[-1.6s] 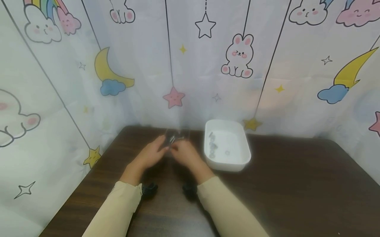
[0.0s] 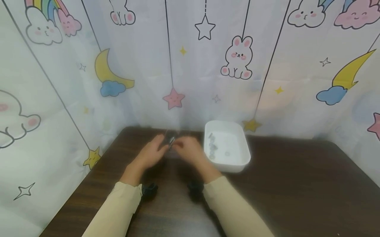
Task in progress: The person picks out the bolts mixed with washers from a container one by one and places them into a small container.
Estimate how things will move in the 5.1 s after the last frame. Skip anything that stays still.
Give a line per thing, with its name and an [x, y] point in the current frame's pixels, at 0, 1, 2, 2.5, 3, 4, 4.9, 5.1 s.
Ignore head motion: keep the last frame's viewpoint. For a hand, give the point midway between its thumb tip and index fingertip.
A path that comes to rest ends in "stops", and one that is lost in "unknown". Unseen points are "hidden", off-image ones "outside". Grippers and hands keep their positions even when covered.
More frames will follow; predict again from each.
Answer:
left hand: [166, 140] [199, 145] [209, 150] stops
right hand: [174, 145] [211, 131] [214, 150] [219, 154] [219, 156] [215, 149] stops

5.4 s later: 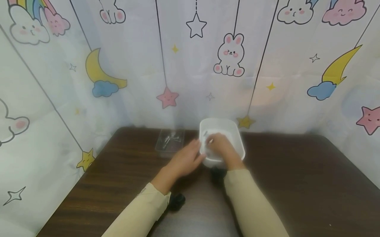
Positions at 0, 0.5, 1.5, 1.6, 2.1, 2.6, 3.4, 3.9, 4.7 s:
small silver bolt: [210, 141] [207, 142] [201, 134] [199, 134] [186, 134] [175, 141] [174, 147] hidden hidden
left hand: [204, 148] [204, 148] [191, 143] [188, 141] [170, 137] [163, 141] [163, 142] unknown
right hand: [208, 145] [207, 143] [201, 134] [200, 133] [187, 137] [176, 142] [173, 149] stops

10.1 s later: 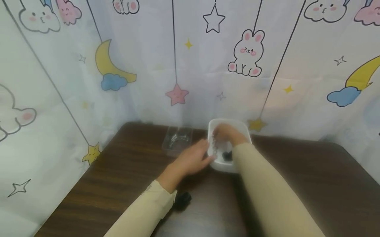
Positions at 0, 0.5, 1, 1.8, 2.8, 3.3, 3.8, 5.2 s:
small silver bolt: [214, 134] [216, 135] [218, 134] [218, 131] [215, 134] [211, 136] [207, 132] [179, 146]
left hand: [214, 148] [215, 150] [215, 149] [215, 149] [216, 148] [216, 147] [213, 148] [173, 140]
right hand: [217, 139] [220, 143] [220, 143] [219, 137] [212, 136] [209, 137] [207, 133] [180, 149]

